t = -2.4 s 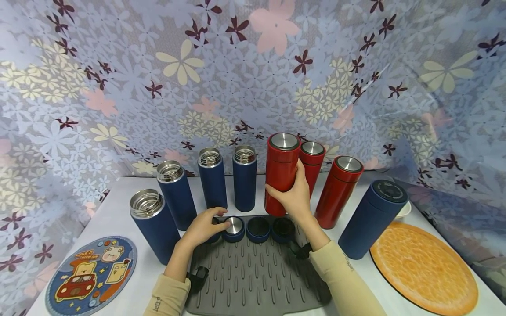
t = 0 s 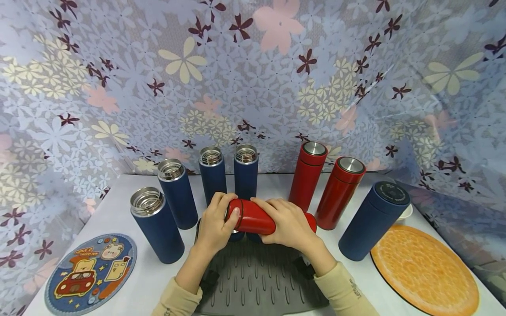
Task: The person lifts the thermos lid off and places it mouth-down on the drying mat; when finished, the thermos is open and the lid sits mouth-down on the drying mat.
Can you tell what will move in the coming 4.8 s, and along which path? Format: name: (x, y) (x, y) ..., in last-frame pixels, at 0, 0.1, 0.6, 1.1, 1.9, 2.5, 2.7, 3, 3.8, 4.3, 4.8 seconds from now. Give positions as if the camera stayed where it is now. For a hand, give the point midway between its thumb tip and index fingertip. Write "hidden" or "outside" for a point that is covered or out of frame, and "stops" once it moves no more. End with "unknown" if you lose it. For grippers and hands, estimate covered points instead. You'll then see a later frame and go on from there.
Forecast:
glossy red thermos body: (277, 219) (277, 219) (290, 212) stops
left hand: (244, 202) (243, 200) (252, 208) (246, 210) (247, 213) (247, 210) (247, 214) (245, 207) (245, 208) (248, 213) (244, 208)
right hand: (263, 216) (263, 214) (274, 210) (273, 212) stops

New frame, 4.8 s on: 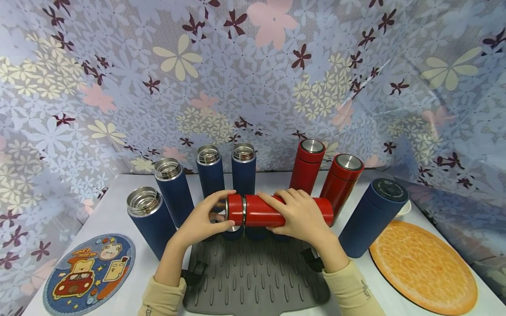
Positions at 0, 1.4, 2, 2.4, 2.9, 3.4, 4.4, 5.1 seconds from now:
glossy red thermos body: (288, 212) (286, 190) (298, 187) (287, 179) (271, 177) stops
glossy red thermos lid: (234, 210) (209, 245) (207, 251) stops
left hand: (242, 206) (221, 242) (217, 248) stops
right hand: (270, 211) (288, 183) (299, 177) (291, 170) (278, 168) (276, 168) (305, 171) (312, 169)

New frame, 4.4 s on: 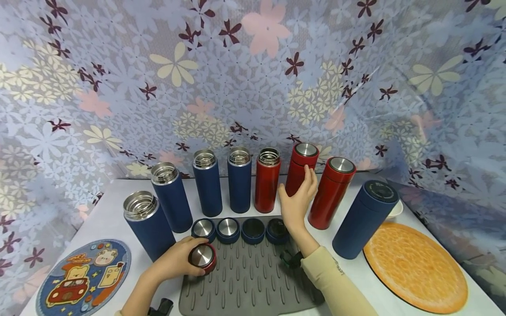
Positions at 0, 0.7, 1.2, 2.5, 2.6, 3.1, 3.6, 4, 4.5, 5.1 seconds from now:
matte red thermos body: (298, 176) (298, 179) (298, 177) (285, 206) (287, 207) (283, 214) stops
matte red thermos lid: (305, 153) (305, 154) (304, 151) (243, 199) (240, 202) (234, 213) (231, 213) stops
left hand: (215, 255) (214, 254) (214, 255) (224, 224) (227, 216) (248, 209) (244, 204) (237, 202) (241, 216) (238, 210)
right hand: (300, 174) (306, 172) (305, 168) (273, 201) (271, 203) (265, 213) stops

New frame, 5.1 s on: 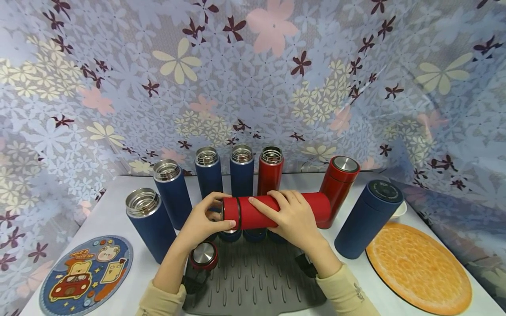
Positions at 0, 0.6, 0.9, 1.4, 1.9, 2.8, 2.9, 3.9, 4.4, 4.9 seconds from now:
matte red thermos body: (285, 211) (287, 210) (287, 210) (287, 212) (287, 212) (285, 210) (286, 205) (301, 177) (298, 179) (298, 179)
matte red thermos lid: (231, 212) (234, 211) (233, 211) (233, 212) (231, 213) (225, 208) (222, 206) (234, 234) (235, 235) (236, 239)
left hand: (240, 209) (242, 212) (241, 207) (243, 211) (240, 204) (236, 206) (233, 203) (246, 231) (248, 233) (248, 237)
right hand: (264, 212) (268, 209) (267, 210) (264, 211) (264, 212) (266, 209) (271, 203) (307, 168) stops

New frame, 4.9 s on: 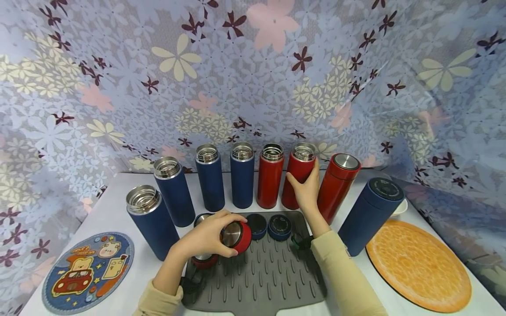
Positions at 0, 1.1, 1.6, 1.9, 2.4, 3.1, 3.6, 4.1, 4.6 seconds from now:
matte red thermos lid: (236, 236) (237, 255) stops
shiny red thermos body: (334, 194) (333, 193) (331, 193) (331, 193) (324, 188) (300, 191) (285, 196) (286, 201) (284, 210)
shiny red thermos lid: (345, 166) (344, 165) (345, 165) (345, 166) (337, 161) (293, 163) (260, 179) (249, 187) (236, 206)
left hand: (249, 234) (247, 252) (247, 254) (247, 253) (247, 254) (247, 255) (248, 252) (240, 205) (246, 203)
right hand: (308, 164) (344, 179) (340, 182) (339, 182) (330, 176) (301, 180) (283, 188) (276, 195) (266, 206)

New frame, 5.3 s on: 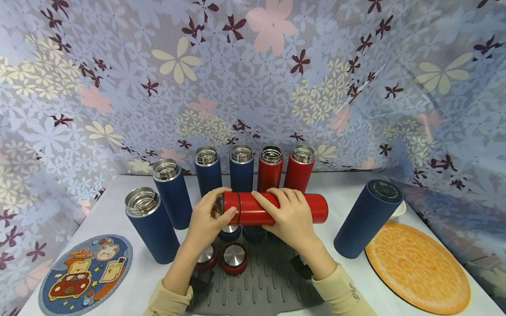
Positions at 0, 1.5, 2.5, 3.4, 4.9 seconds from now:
left hand: (242, 200) (240, 211) (241, 212) (241, 212) (238, 203)

